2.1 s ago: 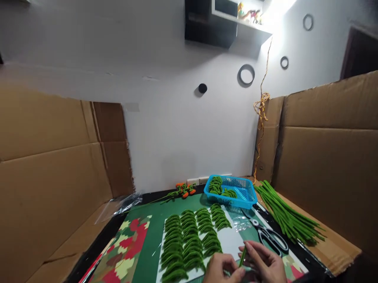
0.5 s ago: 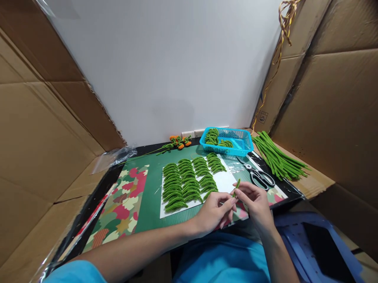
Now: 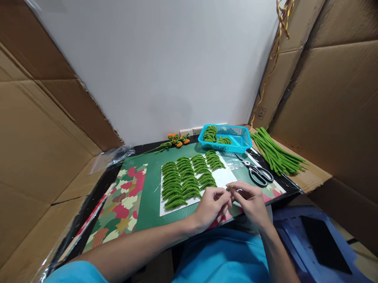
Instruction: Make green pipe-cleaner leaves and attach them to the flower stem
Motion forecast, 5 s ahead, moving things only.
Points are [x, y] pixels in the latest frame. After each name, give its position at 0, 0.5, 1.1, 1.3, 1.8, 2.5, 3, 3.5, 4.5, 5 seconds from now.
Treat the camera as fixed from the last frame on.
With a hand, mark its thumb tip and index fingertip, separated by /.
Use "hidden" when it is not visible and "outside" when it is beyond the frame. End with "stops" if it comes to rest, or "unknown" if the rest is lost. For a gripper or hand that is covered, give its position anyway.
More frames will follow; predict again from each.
left hand: [234, 192]/[230, 208] [229, 186]/[228, 201] [229, 186]/[227, 192] [228, 186]/[227, 192] [229, 186]/[225, 193] [228, 186]/[223, 192] [228, 186]/[222, 192] [227, 185]/[223, 191] [226, 183]/[222, 187] [231, 188]/[227, 192]
right hand: [230, 190]/[226, 188] [232, 191]/[226, 184] [231, 191]/[230, 192] [231, 191]/[230, 192] [231, 194]/[230, 196] [230, 192]/[229, 192] [231, 192]/[227, 194] [230, 193]/[226, 196] [229, 195]/[226, 189] [232, 193]/[230, 197]

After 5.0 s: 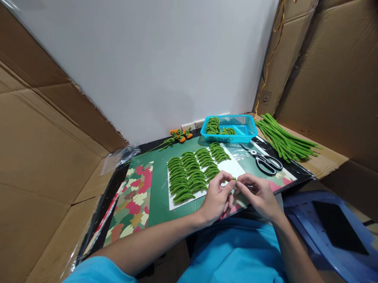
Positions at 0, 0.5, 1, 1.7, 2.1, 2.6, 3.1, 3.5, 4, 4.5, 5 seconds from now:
right hand: [237, 183]/[236, 188] [237, 182]/[237, 186] [237, 182]/[237, 184] [236, 182]/[235, 183] [237, 182]/[236, 183] [237, 181]/[235, 179] [238, 179]/[237, 182] [240, 178]/[238, 182] [238, 180]/[236, 177] [237, 182]/[230, 178] [239, 181]/[235, 181]

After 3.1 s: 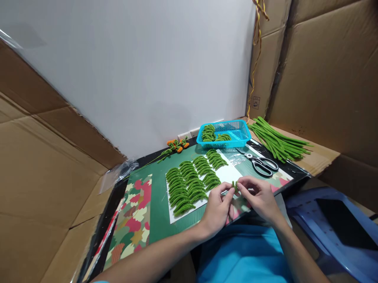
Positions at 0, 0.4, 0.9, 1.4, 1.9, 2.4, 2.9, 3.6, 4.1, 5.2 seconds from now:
right hand: [236, 185]/[236, 188] [238, 184]/[237, 188] [237, 186]/[235, 184] [236, 188]/[229, 184] [238, 186]/[234, 188] [237, 189]/[236, 191] [236, 185]/[236, 188] [239, 188]/[235, 189] [242, 190]/[237, 186] [240, 190]/[235, 193]

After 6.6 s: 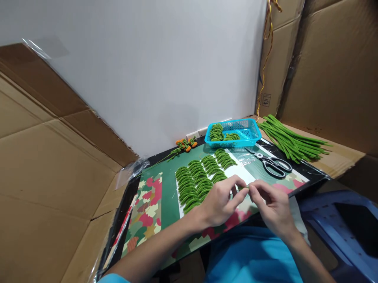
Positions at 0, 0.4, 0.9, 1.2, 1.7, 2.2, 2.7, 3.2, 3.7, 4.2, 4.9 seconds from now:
left hand: [247, 190]/[245, 193] [249, 186]/[244, 192] [243, 196]/[246, 202] [247, 187]/[246, 194] [253, 186]/[244, 191] [246, 200]/[247, 205] [252, 188]/[246, 192] [248, 192]/[246, 196] [248, 194]/[248, 197] [240, 181]/[237, 179] [176, 154]/[176, 156]
right hand: [249, 189]/[248, 198] [249, 189]/[246, 194] [248, 186]/[250, 201] [249, 186]/[248, 196] [249, 189]/[247, 198] [247, 188]/[253, 202] [250, 189]/[249, 196] [250, 190]/[249, 196] [251, 191]/[249, 194] [251, 183]/[251, 186] [248, 184]/[249, 187]

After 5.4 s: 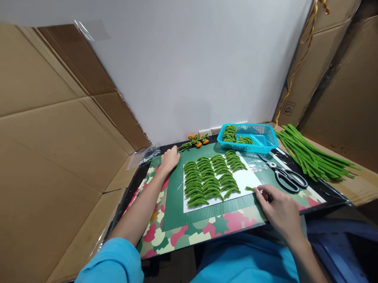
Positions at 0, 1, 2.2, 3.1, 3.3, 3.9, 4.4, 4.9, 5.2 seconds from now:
left hand: [182, 154]/[178, 151] [189, 152]/[193, 153] [260, 198]/[259, 192] [257, 190]/[250, 185] [256, 191]/[250, 188] [259, 193]/[253, 192] [259, 191]/[254, 193] [259, 193]/[255, 196] [260, 197]/[258, 199]
right hand: [256, 188]/[258, 193] [258, 187]/[258, 189] [260, 192]/[253, 199] [265, 194]/[259, 189] [263, 198]/[258, 188] [259, 200]/[259, 197] [262, 200]/[261, 202] [265, 197]/[266, 201] [264, 198]/[266, 201]

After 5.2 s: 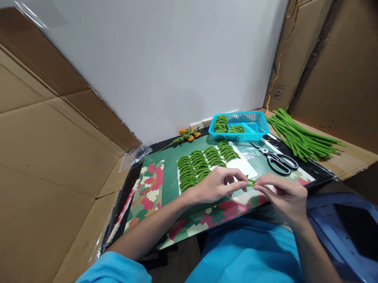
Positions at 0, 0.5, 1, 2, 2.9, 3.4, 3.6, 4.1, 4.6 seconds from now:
short green pipe-cleaner piece: [251, 182] [252, 190] [250, 184] [247, 181] [246, 182] [248, 184] stops
left hand: [250, 186]/[249, 187] [250, 194]/[247, 196] [245, 188]/[243, 191] [248, 177]/[242, 185] [244, 178]/[242, 184] [246, 180]/[244, 184] [247, 180]/[245, 186] stops
right hand: [255, 186]/[257, 189] [256, 190]/[258, 195] [255, 188]/[258, 192] [253, 184]/[250, 186] [254, 185]/[251, 191] stops

